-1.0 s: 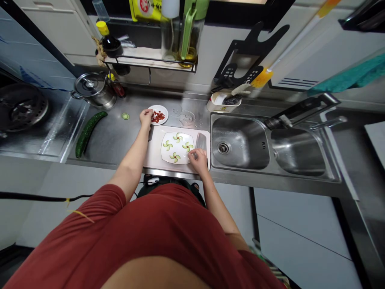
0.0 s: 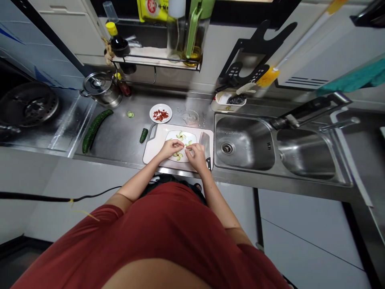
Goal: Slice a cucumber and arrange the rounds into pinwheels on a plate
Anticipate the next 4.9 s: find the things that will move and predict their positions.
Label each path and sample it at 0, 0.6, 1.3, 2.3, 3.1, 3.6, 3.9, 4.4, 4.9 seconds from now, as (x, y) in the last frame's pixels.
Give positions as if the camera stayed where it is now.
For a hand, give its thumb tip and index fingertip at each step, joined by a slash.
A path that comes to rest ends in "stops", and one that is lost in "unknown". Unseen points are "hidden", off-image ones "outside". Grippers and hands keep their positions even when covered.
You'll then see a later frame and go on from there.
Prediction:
left hand: (184, 148)/(184, 146) (182, 154)/(181, 152) (177, 149)/(177, 146) (168, 142)/(167, 135) (168, 140)/(167, 134) (169, 142)/(168, 135) (169, 142)/(168, 135) (162, 139)/(161, 134) (165, 149)/(164, 145)
right hand: (186, 150)/(186, 149) (182, 154)/(182, 154) (179, 149)/(178, 150) (172, 142)/(172, 143) (174, 141)/(174, 141) (173, 142)/(173, 142) (172, 142)/(172, 142) (201, 140)/(199, 139) (192, 159)/(195, 155)

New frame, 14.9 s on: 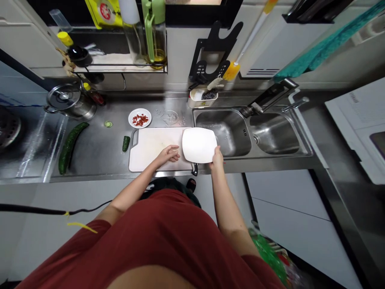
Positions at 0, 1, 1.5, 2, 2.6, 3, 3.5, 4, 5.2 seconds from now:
short cucumber piece: (126, 144) (126, 144) (126, 144) (126, 144) (126, 144) (126, 144) (130, 137) (126, 141) (158, 147)
cleaver with black handle: (195, 168) (195, 168) (195, 168) (195, 168) (195, 168) (195, 168) (186, 144) (186, 144) (188, 147)
left hand: (177, 150)/(178, 148) (162, 130)/(160, 124) (159, 127)/(160, 120) (159, 125)/(160, 120) (159, 126)/(159, 120) (155, 130)/(155, 126) (132, 136)/(130, 133) (130, 142)/(123, 139) (158, 148)/(158, 145)

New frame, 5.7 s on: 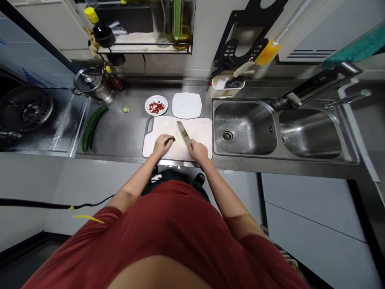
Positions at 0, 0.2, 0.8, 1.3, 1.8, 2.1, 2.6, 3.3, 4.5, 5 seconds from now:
cleaver with black handle: (184, 134) (179, 135) (176, 137) (179, 143) (177, 140) stops
right hand: (190, 145)/(191, 144) (186, 146)/(187, 145) (184, 149)/(184, 147) (187, 154)/(186, 152) (185, 151)/(184, 150) (182, 147)/(181, 146) stops

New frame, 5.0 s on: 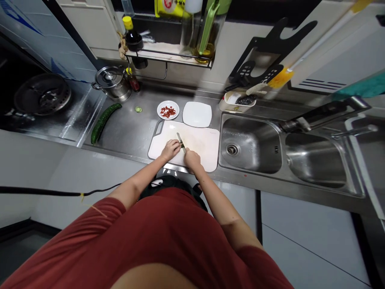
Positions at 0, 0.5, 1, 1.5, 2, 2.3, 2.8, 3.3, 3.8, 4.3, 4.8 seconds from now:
cleaver with black handle: (182, 143) (181, 142) (180, 137) (183, 148) (183, 145) (180, 139) (181, 140) (185, 142) (188, 143) (191, 146) (193, 145)
thin cucumber slice: hidden hidden hidden hidden hidden hidden hidden (186, 142) (188, 139) (187, 139) (168, 126)
left hand: (180, 147)/(182, 146) (180, 147)/(182, 146) (180, 147)/(182, 146) (180, 147)/(182, 146) (180, 147)/(182, 146) (180, 147)/(182, 146) (180, 147)/(181, 145) (180, 146)/(181, 144) (170, 134)/(169, 132) (187, 140)/(187, 138) (167, 126)/(167, 124)
right hand: (188, 154)/(186, 153) (187, 153)/(186, 152) (185, 150)/(184, 149) (190, 161)/(188, 159) (189, 158)/(187, 156) (186, 151)/(184, 149) (186, 151)/(185, 149) (191, 154)/(191, 153) (198, 151)/(199, 146) (198, 151)/(199, 144) (202, 155)/(203, 150)

